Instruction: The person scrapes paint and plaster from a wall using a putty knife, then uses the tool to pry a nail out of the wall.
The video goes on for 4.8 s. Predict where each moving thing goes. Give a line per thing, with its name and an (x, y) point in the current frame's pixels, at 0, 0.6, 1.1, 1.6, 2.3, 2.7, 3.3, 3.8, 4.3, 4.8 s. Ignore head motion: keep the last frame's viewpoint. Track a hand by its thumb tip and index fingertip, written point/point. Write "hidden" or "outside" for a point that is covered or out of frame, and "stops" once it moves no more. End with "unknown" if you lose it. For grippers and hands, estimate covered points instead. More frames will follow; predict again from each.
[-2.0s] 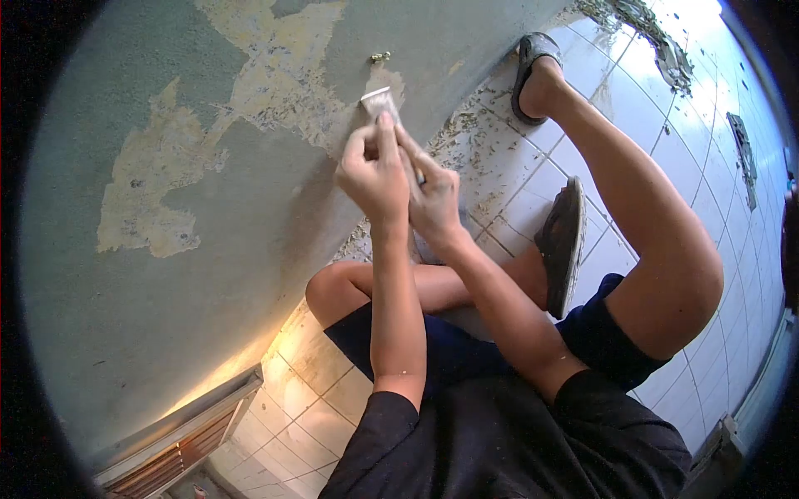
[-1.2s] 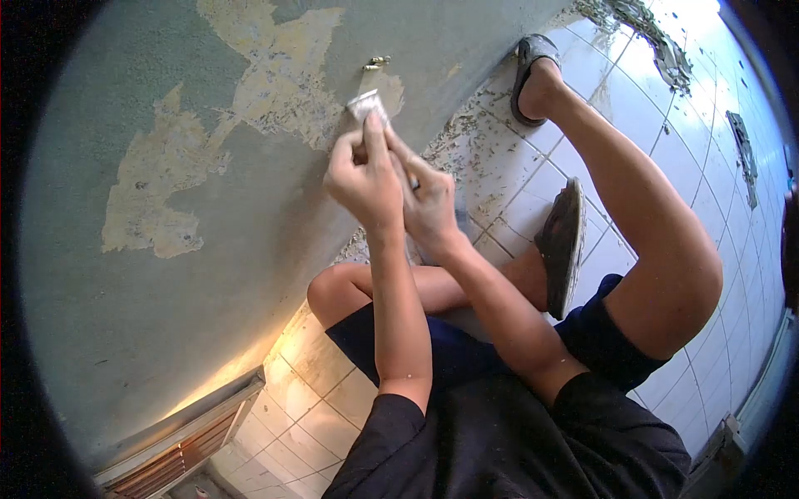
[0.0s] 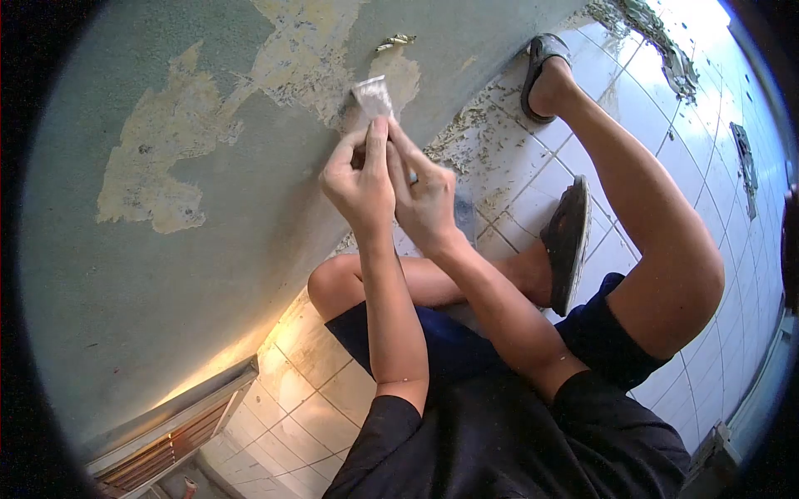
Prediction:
metal putty knife: (381, 116) (514, 15) (405, 105) (506, 17) (423, 74) (438, 30) (420, 85) (447, 27) (420, 82) (388, 116)
left hand: (377, 120)/(380, 131) (511, 11)/(501, 21) (403, 105)/(403, 118) (502, 10)/(491, 19) (425, 73)/(425, 87) (446, 35)/(438, 44) (420, 83)/(420, 97) (453, 25)/(445, 37) (420, 79)/(420, 97) (389, 116)/(390, 131)
right hand: (388, 155)/(391, 120) (504, 38)/(497, 20) (405, 135)/(413, 107) (497, 39)/(495, 18) (427, 108)/(429, 84) (440, 66)/(447, 38) (426, 114)/(429, 89) (455, 61)/(453, 40) (422, 116)/(426, 88) (394, 154)/(400, 122)

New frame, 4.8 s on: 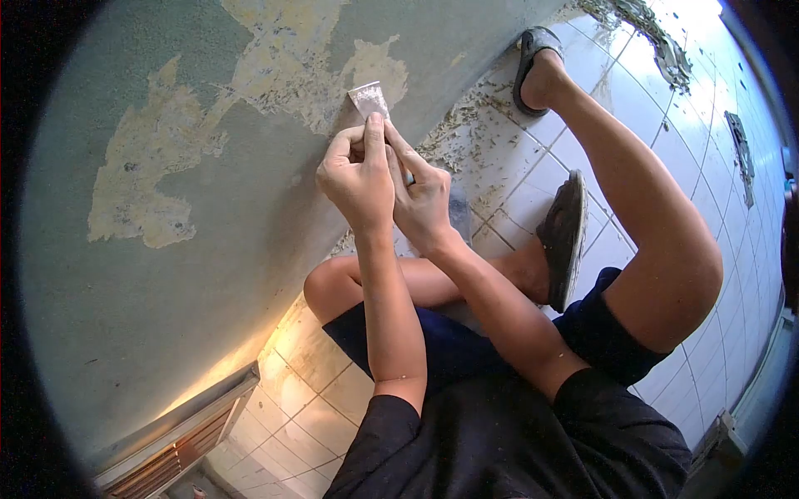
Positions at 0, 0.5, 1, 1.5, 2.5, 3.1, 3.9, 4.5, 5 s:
metal putty knife: (376, 117) (377, 110) (373, 115) (372, 109) (371, 111) (373, 86) (365, 101) (367, 80) (361, 95)
left hand: (376, 117)/(378, 132) (374, 110)/(377, 130) (370, 113)/(375, 134) (370, 110)/(372, 129) (371, 107)/(374, 125) (372, 83)/(371, 103) (363, 99)/(365, 119) (365, 77)/(368, 100) (357, 94)/(358, 113)
right hand: (383, 156)/(388, 122) (385, 147)/(389, 112) (383, 151)/(386, 118) (381, 147)/(384, 114) (381, 150)/(383, 118) (383, 124)/(387, 88) (374, 144)/(377, 107) (377, 127)/(380, 90) (373, 138)/(374, 98)

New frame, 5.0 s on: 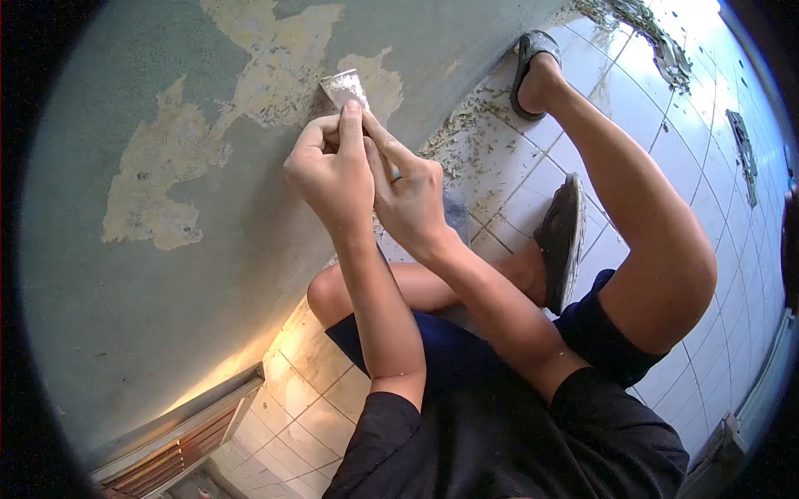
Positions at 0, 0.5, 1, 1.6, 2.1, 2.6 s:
metal putty knife: (355, 107) (349, 110) (339, 111) (360, 135) (342, 133) (351, 126)
left hand: (351, 106)/(353, 124) (346, 107)/(352, 128) (337, 106)/(337, 127) (310, 189)/(350, 178) (292, 204)/(312, 189) (298, 201)/(319, 188)
right hand: (367, 148)/(367, 110) (359, 152)/(363, 115) (348, 153)/(352, 114) (358, 158)/(370, 119) (346, 160)/(349, 116) (355, 159)/(358, 120)

